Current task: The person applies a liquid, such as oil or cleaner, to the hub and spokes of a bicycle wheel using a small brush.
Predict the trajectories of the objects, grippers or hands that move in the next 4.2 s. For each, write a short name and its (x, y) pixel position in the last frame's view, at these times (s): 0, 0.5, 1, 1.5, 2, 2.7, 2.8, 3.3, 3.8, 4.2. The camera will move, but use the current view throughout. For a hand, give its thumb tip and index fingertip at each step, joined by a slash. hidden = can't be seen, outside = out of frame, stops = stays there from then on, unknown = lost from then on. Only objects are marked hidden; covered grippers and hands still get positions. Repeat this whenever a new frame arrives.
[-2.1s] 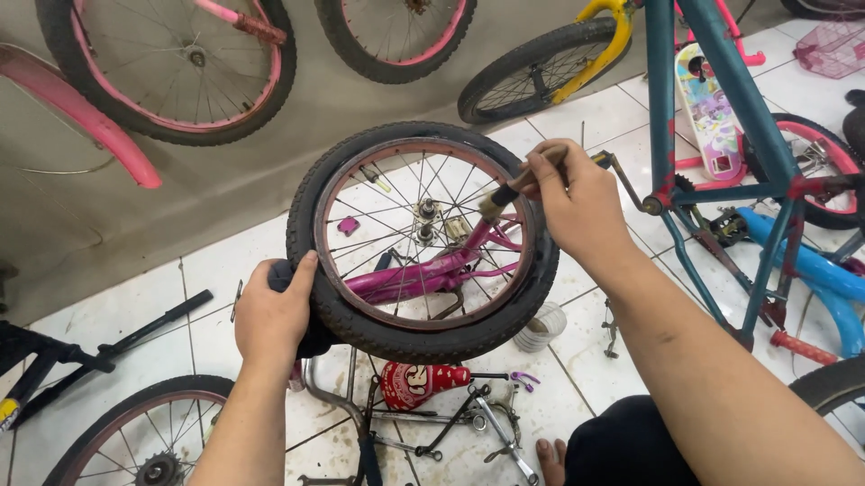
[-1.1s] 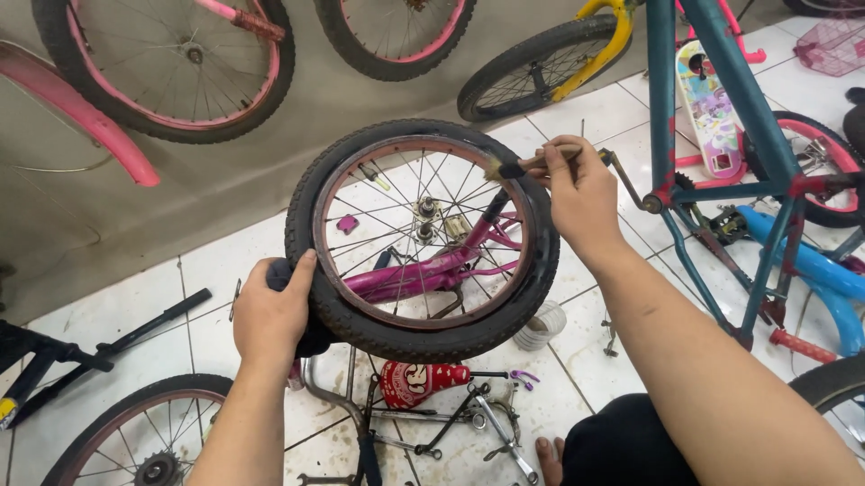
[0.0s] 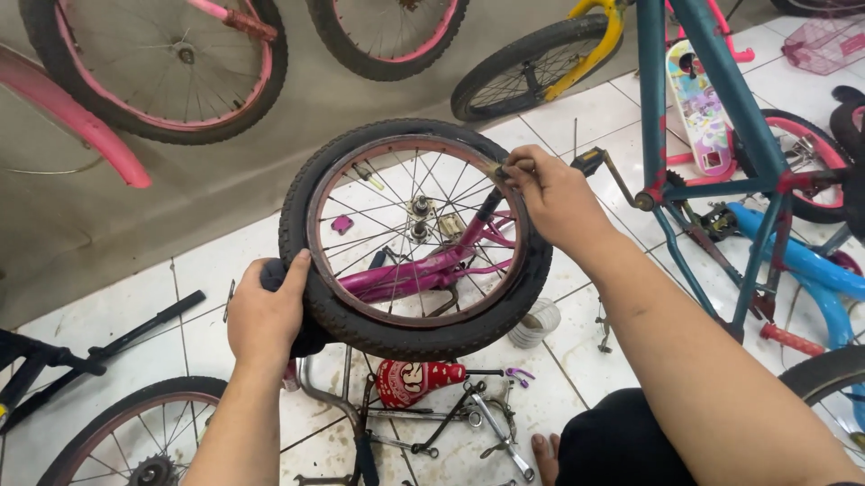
small wooden-handled brush: (511, 170) (511, 179) (514, 182) (516, 189) (507, 229) (454, 272) (441, 273) (398, 265) (373, 232) (360, 208)
right hand: (515, 170)/(507, 165) (518, 173)/(508, 170) (525, 171)/(514, 171) (514, 178)/(507, 179) (496, 215)/(493, 227) (439, 252)/(445, 272) (423, 255)/(428, 276) (393, 235)/(387, 254) (387, 195)/(373, 206) (378, 198)/(367, 199)

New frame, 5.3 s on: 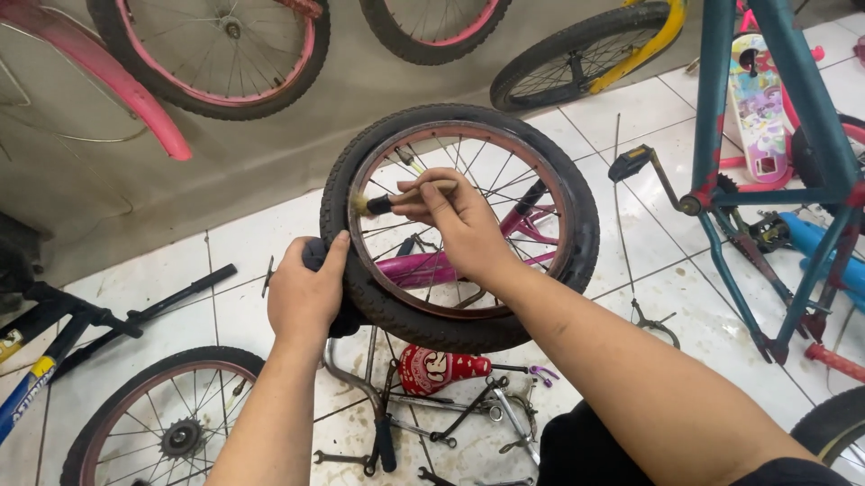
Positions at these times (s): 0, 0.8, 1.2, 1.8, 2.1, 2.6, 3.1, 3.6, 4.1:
small wooden-handled brush: (403, 197) (414, 198) (422, 219) (413, 178) (436, 140) (458, 143) (502, 134) (534, 137) (554, 153)
right hand: (428, 179)/(415, 182) (456, 175)/(441, 174) (455, 183)/(445, 191) (437, 170)/(427, 166) (451, 147)/(441, 135) (481, 150)/(471, 142) (520, 142)/(513, 135) (554, 137)/(545, 133) (569, 143)/(568, 142)

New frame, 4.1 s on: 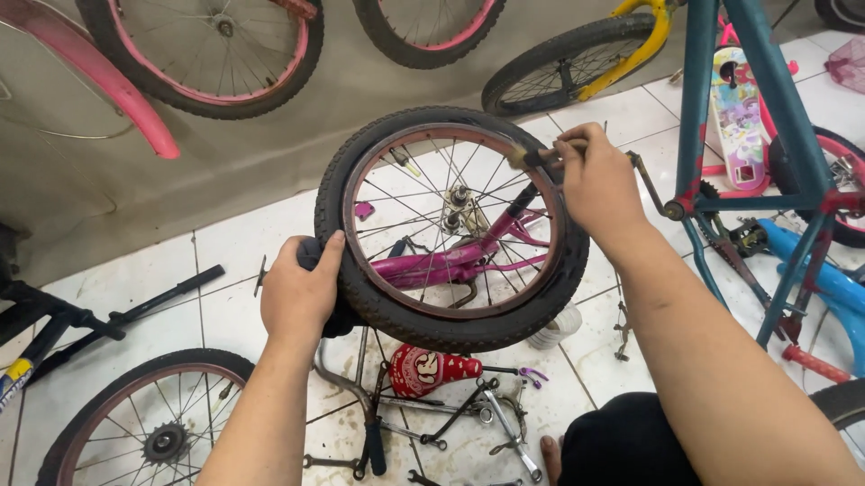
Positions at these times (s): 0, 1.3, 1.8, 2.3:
small wooden-handled brush: (549, 154) (497, 166) stops
right hand: (563, 145)/(562, 144) (504, 138)/(497, 139) (505, 128)/(496, 129) (498, 133)/(494, 123)

